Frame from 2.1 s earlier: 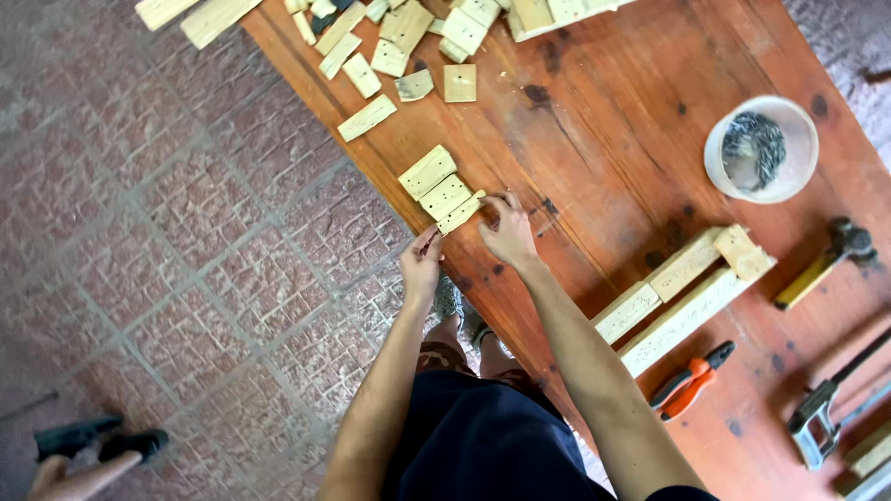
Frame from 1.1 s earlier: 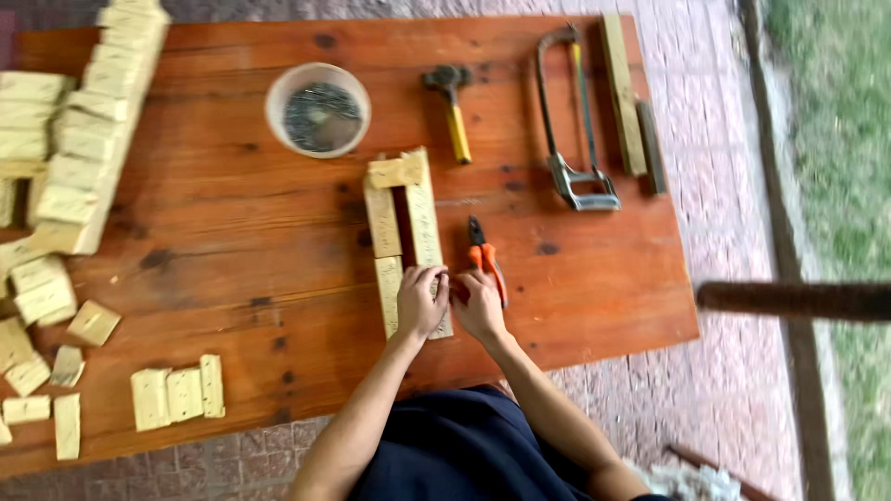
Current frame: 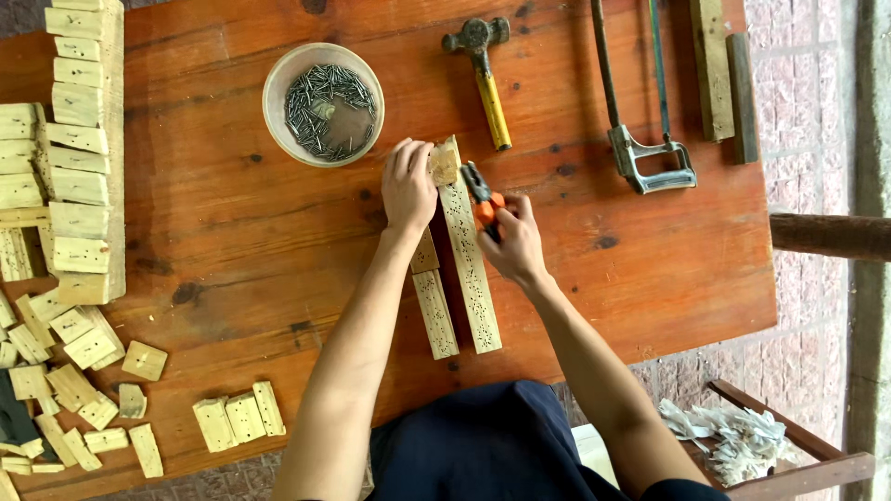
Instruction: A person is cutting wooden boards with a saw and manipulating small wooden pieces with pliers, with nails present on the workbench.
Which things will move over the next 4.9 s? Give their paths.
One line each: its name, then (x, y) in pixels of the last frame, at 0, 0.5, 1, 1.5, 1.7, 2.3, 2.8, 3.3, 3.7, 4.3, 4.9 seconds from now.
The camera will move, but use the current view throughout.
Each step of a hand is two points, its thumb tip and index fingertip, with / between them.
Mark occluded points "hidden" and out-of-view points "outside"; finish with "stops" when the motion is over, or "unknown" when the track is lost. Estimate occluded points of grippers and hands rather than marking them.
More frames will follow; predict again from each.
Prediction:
orange-handled pliers: (486, 207) (467, 187) (465, 185) (459, 192) (460, 193) (461, 193) (465, 189) (465, 189) (463, 195) (500, 220) (503, 274)
left hand: (422, 162)/(431, 147) (423, 157)/(419, 140) (425, 156)/(422, 155) (426, 151)/(421, 157) (427, 153)/(420, 162) (427, 151)/(419, 160) (427, 152)/(420, 161) (427, 153)/(420, 162) (426, 154)/(419, 164) (445, 177)/(434, 164) (478, 241)/(475, 240)
right hand: (485, 234)/(494, 231) (464, 214)/(477, 201) (466, 214)/(476, 198) (457, 218)/(470, 175) (459, 216)/(471, 186) (451, 208)/(469, 187) (454, 207)/(469, 190) (456, 208)/(476, 183) (458, 216)/(474, 191) (489, 229)/(472, 201) (494, 289)/(470, 249)

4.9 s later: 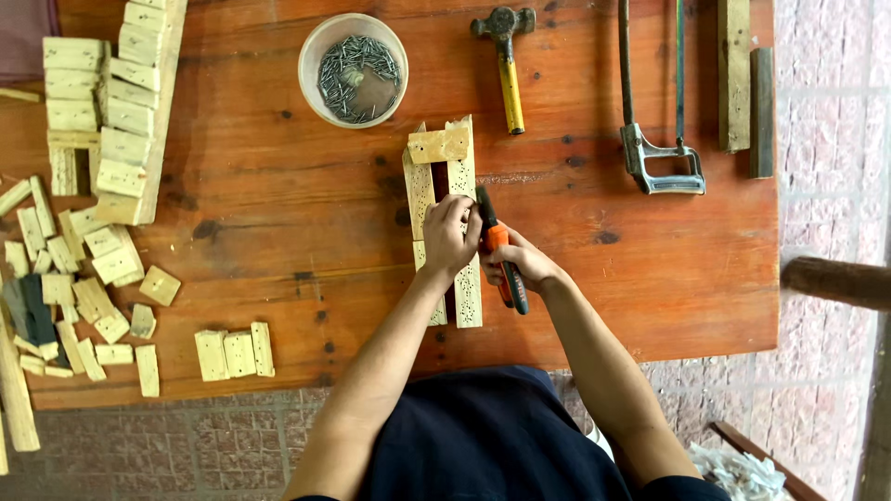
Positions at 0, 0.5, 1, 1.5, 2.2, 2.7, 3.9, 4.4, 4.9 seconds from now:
orange-handled pliers: (498, 245) (492, 254) (472, 253) (470, 241) (468, 173) (457, 171) (450, 169) (448, 170) (460, 189)
left hand: (477, 206)/(475, 206) (463, 227)/(463, 222) (441, 221)/(440, 219) (367, 136)/(366, 137) (413, 157)/(402, 137) (415, 157)/(410, 147) (416, 163)/(406, 146) (414, 165)/(406, 148) (418, 159)/(402, 141)
right hand: (488, 258)/(472, 220) (484, 277)/(460, 238) (452, 261)/(461, 268) (445, 241)/(444, 242) (461, 192)/(453, 143) (445, 183)/(435, 137) (442, 181)/(439, 144) (445, 180)/(435, 138) (443, 194)/(441, 177)

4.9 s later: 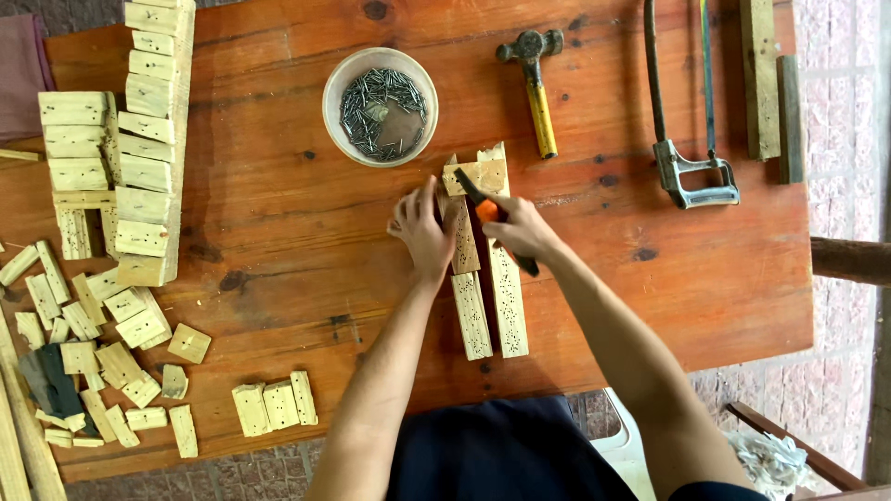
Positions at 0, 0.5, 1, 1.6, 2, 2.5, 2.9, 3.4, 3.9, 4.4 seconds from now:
orange-handled pliers: (491, 217) (511, 259) (561, 272) (547, 250) (550, 255) stops
small tan wooden block with nail holes: (475, 177) (475, 177) (475, 177) (475, 177) (475, 177) (475, 177) (475, 177) (460, 176) (459, 183) (351, 365)
left hand: (457, 197)/(436, 179) (506, 230)/(503, 226) (523, 235)/(526, 232) (527, 238)/(531, 236) (521, 240)/(523, 236) (472, 249)/(467, 238) (407, 215)/(399, 204) (462, 193)/(433, 156) (449, 218)/(425, 191) (369, 393)/(345, 397)
right hand: (485, 231)/(478, 211) (513, 278)/(511, 274) (568, 289)/(563, 289) (547, 271)/(574, 245) (540, 260)/(552, 226) (486, 242)/(482, 239) (435, 160)/(433, 156) (457, 146)/(455, 140) (486, 186)/(495, 160) (360, 359)/(348, 341)

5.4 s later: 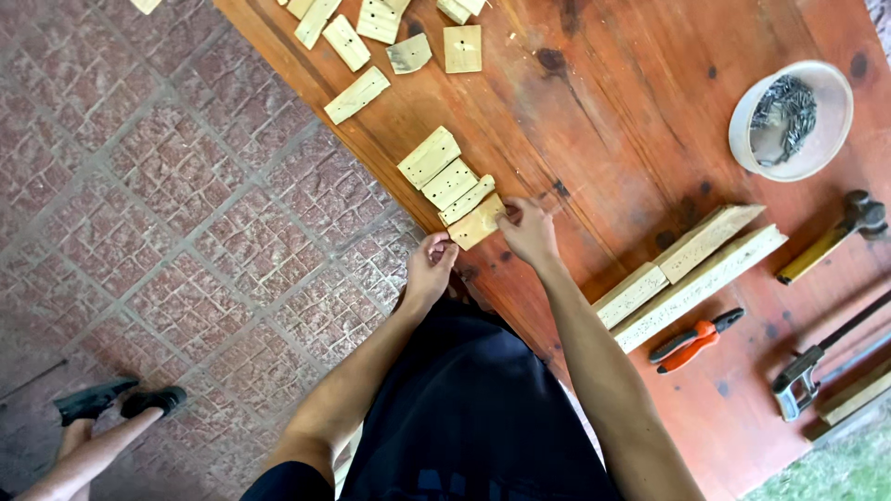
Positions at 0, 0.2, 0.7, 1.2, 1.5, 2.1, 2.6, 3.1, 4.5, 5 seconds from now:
long pale wooden beam: (697, 288) (697, 288) (697, 288) (697, 288) (697, 288) (697, 296) (695, 296) (669, 280) (645, 241) (645, 240)
stepped wooden beam with pointed end: (665, 273) (665, 273) (665, 273) (665, 273) (683, 280) (665, 266) (664, 263) (638, 249) (615, 211) (616, 208)
left hand: (456, 245)/(449, 235) (453, 246)/(446, 234) (472, 244)/(470, 238) (623, 289)/(613, 277) (704, 304)/(695, 270) (682, 290)/(667, 253) (675, 282)/(661, 264) (649, 267)/(632, 248) (622, 229)/(608, 207) (638, 231)/(625, 193)
right hand: (496, 219)/(502, 202) (495, 220)/(501, 201) (509, 250)/(517, 228) (633, 348)/(645, 339) (650, 351)/(682, 344) (682, 309)/(715, 308) (678, 309)/(715, 309) (654, 291)/(694, 288) (630, 253)/(673, 246) (640, 274)/(675, 265)

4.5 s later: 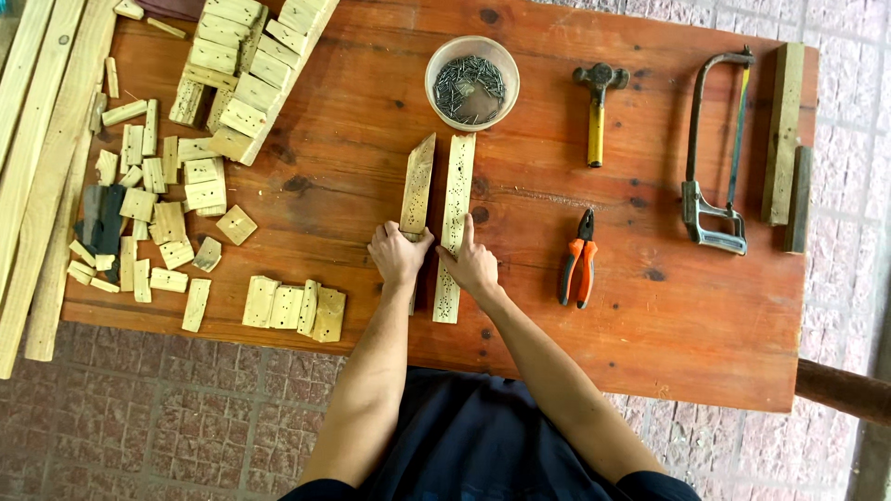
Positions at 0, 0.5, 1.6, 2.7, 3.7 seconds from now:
orange-handled pliers: (579, 256) (579, 256) (585, 253) (658, 134) (677, 144)
left hand: (426, 234)/(400, 231) (429, 228)/(394, 214) (545, 292)/(539, 272) (639, 163)/(627, 152) (611, 318)/(599, 302)
right hand: (435, 247)/(469, 215) (446, 256)/(477, 227) (577, 288)/(591, 279) (643, 181)/(650, 163) (634, 312)/(645, 293)

